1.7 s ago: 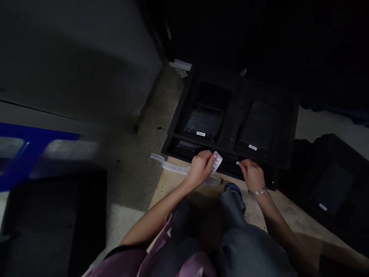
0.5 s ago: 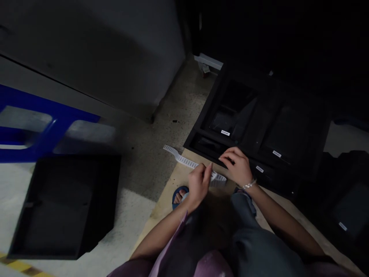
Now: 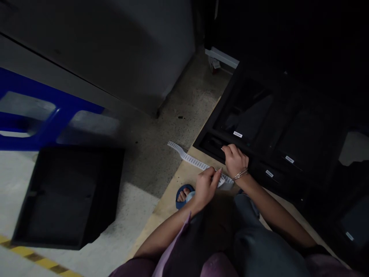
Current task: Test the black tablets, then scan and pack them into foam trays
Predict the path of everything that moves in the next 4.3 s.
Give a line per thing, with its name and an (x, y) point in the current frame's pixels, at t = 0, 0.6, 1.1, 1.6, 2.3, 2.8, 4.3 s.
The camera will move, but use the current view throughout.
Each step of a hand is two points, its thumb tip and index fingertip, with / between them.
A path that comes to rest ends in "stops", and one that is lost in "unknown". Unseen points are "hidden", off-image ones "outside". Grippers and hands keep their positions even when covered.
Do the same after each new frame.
white label backing strip: (197, 163) (197, 163) (196, 160) (206, 162) (213, 166) (213, 166) (197, 163)
black foam tray with tablets: (274, 122) (274, 122) (279, 114) (287, 97) stops
black foam tray with tablets: (254, 165) (254, 165) (252, 152) (260, 135) stops
left hand: (220, 171)/(214, 182) (217, 168)/(213, 179) (228, 154)/(223, 158) (236, 164)/(231, 173) (242, 174)/(232, 185) (237, 182)/(238, 188) (220, 171)/(213, 179)
right hand: (225, 150)/(224, 150) (234, 155)/(228, 149) (255, 173)/(255, 161) (263, 155)/(263, 144) (253, 179)/(250, 180) (265, 171)/(269, 173) (222, 146)/(223, 146)

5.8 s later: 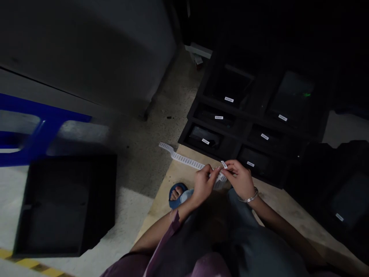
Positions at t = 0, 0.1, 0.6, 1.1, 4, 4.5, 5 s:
white label backing strip: (191, 163) (191, 163) (187, 161) (188, 161) hidden (338, 203) (227, 171)
black foam tray with tablets: (265, 86) (265, 86) (265, 86) (268, 80) (262, 157) outside (350, 193)
black foam tray with tablets: (242, 126) (242, 126) (242, 126) (248, 114) hidden hidden hidden
left hand: (218, 168)/(211, 178) (217, 166)/(211, 177) (220, 159)/(215, 168) (230, 148)/(221, 154) unknown
right hand: (223, 170)/(224, 165) (229, 170)/(230, 164) (250, 185)/(243, 179) (256, 172)/(255, 169) outside outside unknown

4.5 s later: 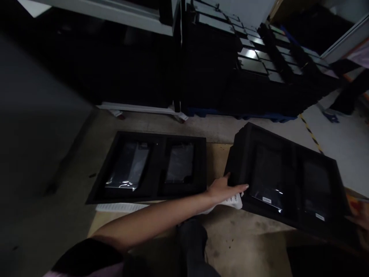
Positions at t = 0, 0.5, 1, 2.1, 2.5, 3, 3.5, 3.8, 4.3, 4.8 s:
white label backing strip: (229, 201) (115, 226) (111, 230) (93, 231) (93, 230) (96, 230) (102, 242) (111, 253) (112, 218) (112, 209)
black foam tray with tablets: (289, 178) (273, 177) stops
black foam tray with two tablets: (153, 167) (153, 167) (153, 167) (153, 167) (153, 167) (153, 167) (153, 167) (153, 167) (159, 166) (167, 145)
left hand: (246, 192)/(237, 181) (156, 218)/(154, 233) (121, 229)/(121, 246) (105, 228)/(110, 241) (108, 229)/(113, 241) (110, 228)/(116, 240) (100, 217)/(108, 229) (116, 213)/(129, 229) (142, 209)/(149, 196) (157, 179)/(157, 170)

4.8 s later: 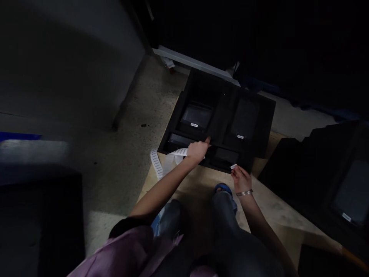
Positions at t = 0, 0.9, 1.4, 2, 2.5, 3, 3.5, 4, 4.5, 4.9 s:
white label backing strip: (170, 160) (159, 189) (155, 191) (153, 191) (153, 191) (148, 194) (144, 193) (146, 187) stops
left hand: (210, 146)/(208, 137) (194, 191)/(200, 190) (198, 193)/(194, 202) (189, 180)/(187, 187) (188, 179)/(190, 179) (178, 176)/(177, 185) (170, 173)/(171, 186) (173, 177)/(174, 180) (176, 178)/(179, 181) (171, 173)/(173, 176)
right hand: (234, 167)/(235, 167) (228, 160)/(230, 161) (227, 160)/(227, 162) (229, 157)/(227, 159) (230, 158)/(228, 160) unknown

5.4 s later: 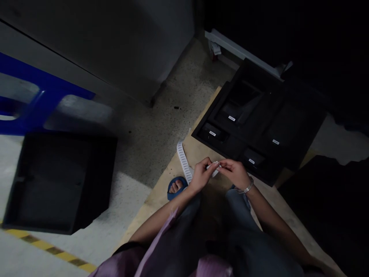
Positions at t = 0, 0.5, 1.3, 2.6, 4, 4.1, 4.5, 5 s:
white label backing strip: (186, 168) (190, 171) (189, 168) (204, 134) (197, 157) (196, 157) (196, 132) (189, 143)
black foam tray with two tablets: (265, 112) (265, 112) (265, 112) (273, 98) (273, 98) (272, 97) (277, 93) (267, 111)
black foam tray with two tablets: (235, 146) (235, 146) (235, 146) (260, 122) (254, 118) (254, 119) (251, 124) (239, 141)
left hand: (219, 162)/(210, 170) (224, 167)/(222, 169) (224, 168)/(219, 169) (239, 126)/(241, 117) (233, 124)/(235, 127) (232, 124)/(235, 127) (228, 131)/(232, 130) (216, 148)/(221, 148)
right hand: (217, 168)/(216, 166) (223, 170)/(225, 168) (239, 170)/(241, 166) (252, 157)/(250, 156) unknown

